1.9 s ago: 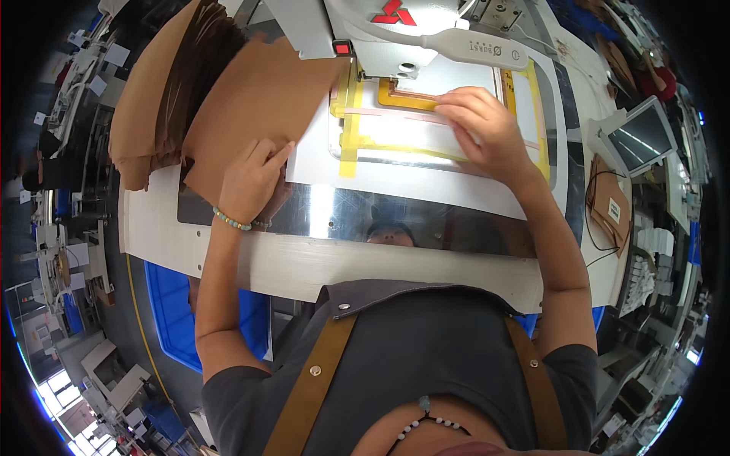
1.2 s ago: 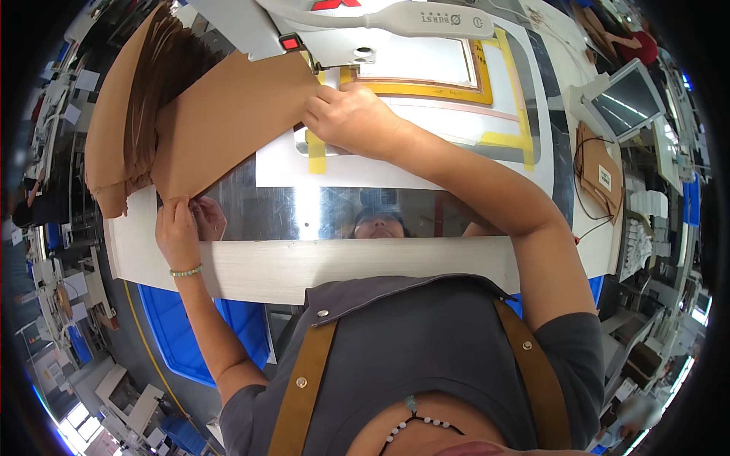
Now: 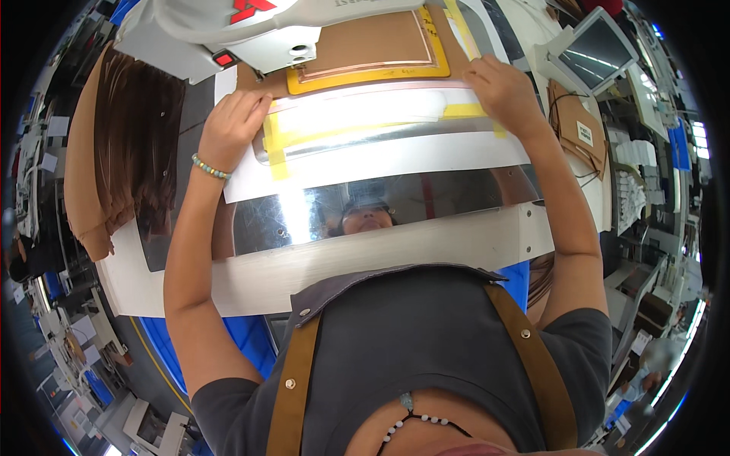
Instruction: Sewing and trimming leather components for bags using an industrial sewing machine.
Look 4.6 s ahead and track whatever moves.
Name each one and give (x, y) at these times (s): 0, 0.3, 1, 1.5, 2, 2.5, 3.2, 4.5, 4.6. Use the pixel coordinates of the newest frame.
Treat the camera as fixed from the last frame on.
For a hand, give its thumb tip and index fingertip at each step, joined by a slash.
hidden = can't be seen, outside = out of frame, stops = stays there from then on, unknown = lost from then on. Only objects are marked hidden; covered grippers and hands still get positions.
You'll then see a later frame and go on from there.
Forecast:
large brown fabric panel: (359, 48) (381, 45) (392, 45) (354, 52) (358, 53) (406, 49) stops
small brown pocket piece with white label: (579, 130) (579, 130) (579, 130) (579, 130) (579, 130) (579, 130) (607, 82) (345, 52) (346, 52)
left hand: (256, 114)/(264, 96) (268, 116)/(277, 101) (265, 121)/(280, 105) (271, 132)/(267, 99) (270, 136)/(263, 107) (253, 134)/(253, 104) (251, 131)/(248, 98) (278, 63)/(298, 44) (279, 60)/(300, 43)
right hand: (477, 86)/(473, 80) (482, 84)/(477, 78) (489, 94)/(482, 85) (475, 102)/(475, 78) (474, 104)/(474, 81) (508, 91)/(512, 72) (603, 92)/(611, 95) (345, 54)/(347, 57) (351, 51)/(353, 54)

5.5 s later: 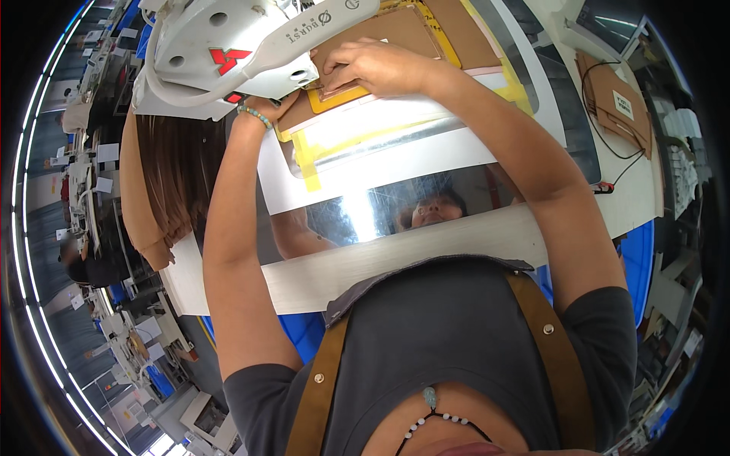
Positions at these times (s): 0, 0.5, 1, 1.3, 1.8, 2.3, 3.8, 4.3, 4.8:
large brown fabric panel: (382, 48) (382, 48) (382, 48) (382, 48) (382, 48) (387, 107) (377, 109) (352, 116) (322, 130)
small brown pocket piece with white label: (371, 51) (375, 43) (373, 43) (362, 66) (380, 92) (388, 103) (383, 101) (359, 109) (328, 120)
left hand: (294, 87)/(308, 66) (282, 64)/(286, 45) (291, 73)/(294, 56) (274, 97)/(272, 81) (277, 115)/(279, 108) (320, 131)/(320, 124) (365, 120)/(367, 92) (370, 121)/(357, 101) (369, 119)/(361, 95)
right hand: (352, 77)/(326, 91) (336, 92)/(317, 94) (334, 74)/(320, 76) (334, 77)/(312, 82) (351, 87)/(332, 95) (441, 80)/(420, 71) (444, 76)/(429, 63) (428, 79)/(408, 69) (398, 90)/(378, 79)

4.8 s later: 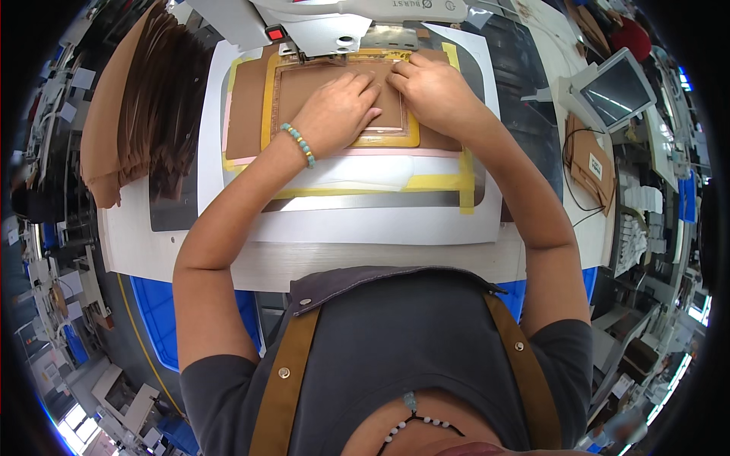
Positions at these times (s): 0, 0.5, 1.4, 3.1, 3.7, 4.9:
large brown fabric panel: (340, 103) (309, 106) (291, 106) (287, 59) (297, 56) (355, 51)
small brown pocket piece with white label: (340, 98) (299, 103) (263, 116) (252, 65) (361, 30) (361, 30)
left hand: (377, 111)/(376, 87) (353, 102)/(355, 81) (317, 150)/(334, 123) (317, 88)/(329, 68) (215, 77)/(209, 61) (210, 86)/(217, 69)
right hand: (410, 96)/(396, 80) (391, 95)/(376, 83) (368, 126)/(344, 114) (384, 88)/(372, 81) (388, 91)/(378, 82) (450, 93)/(447, 85)

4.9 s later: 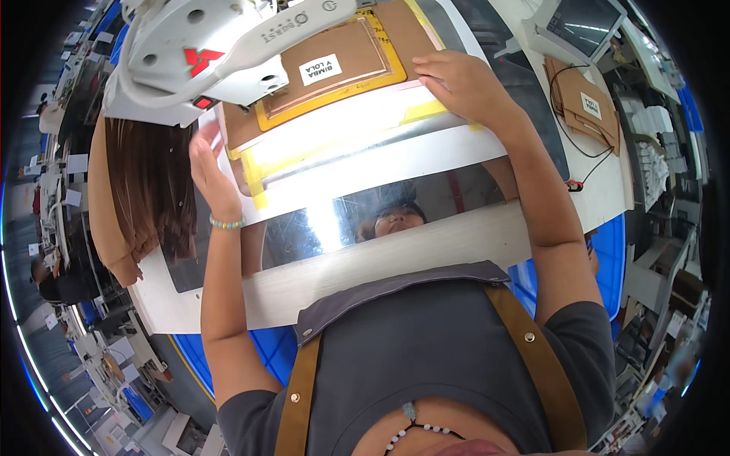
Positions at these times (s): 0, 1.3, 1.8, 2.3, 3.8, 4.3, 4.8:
large brown fabric panel: (323, 68) (304, 84) (304, 84) (304, 84) (289, 87) (285, 97) (290, 114)
small brown pocket piece with white label: (322, 67) (322, 67) (322, 67) (322, 67) (288, 83) (281, 98) (283, 113)
left hand: (198, 145)/(200, 126) (244, 165)/(245, 156) (240, 162)/(241, 156) (228, 160)/(225, 148) (293, 114)/(288, 101) (288, 120)/(282, 106) (314, 121)/(309, 106)
right hand: (426, 80)/(422, 72) (538, 53)/(560, 48) (533, 54)/(557, 51) (546, 31)/(567, 29) (574, 41)/(593, 41) (571, 40)/(590, 37) (592, 165)/(587, 140)

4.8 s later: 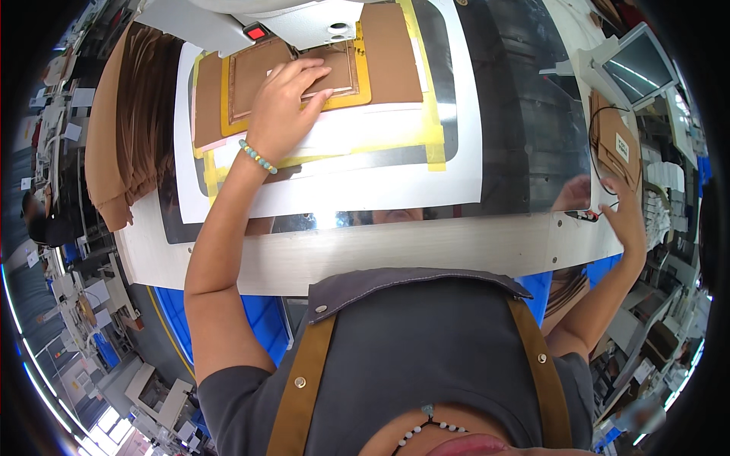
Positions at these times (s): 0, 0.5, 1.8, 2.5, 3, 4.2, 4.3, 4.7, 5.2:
red and black thread snips: (584, 215) (584, 198) (354, 73) (355, 70) (357, 70) (360, 70) (360, 70) (362, 62) (360, 71)
left hand: (327, 89)/(325, 73) (336, 68)/(323, 64) (306, 69)/(308, 47) (305, 71)/(305, 43) (303, 73)/(303, 48) (301, 75)/(300, 62) (300, 75)/(301, 62) (300, 75)/(299, 62) (329, 80)/(340, 60)
right hand: (605, 206)/(607, 179) (603, 209)/(599, 202) (395, 86)/(391, 80) (377, 75)/(375, 66) (378, 77)/(362, 63) (374, 76)/(360, 62) (374, 76)/(361, 62) (374, 71)/(366, 58) (376, 79)/(366, 67)

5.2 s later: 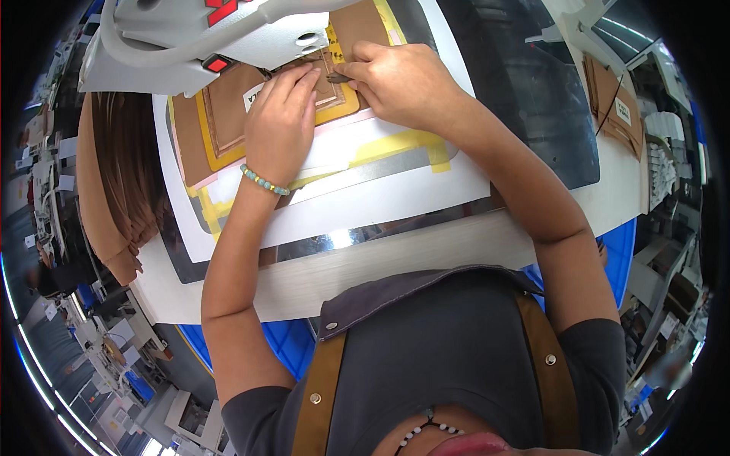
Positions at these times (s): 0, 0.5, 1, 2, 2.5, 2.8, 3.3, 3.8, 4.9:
left hand: (310, 94)/(317, 71) (306, 96)/(314, 76) (303, 96)/(307, 84) stops

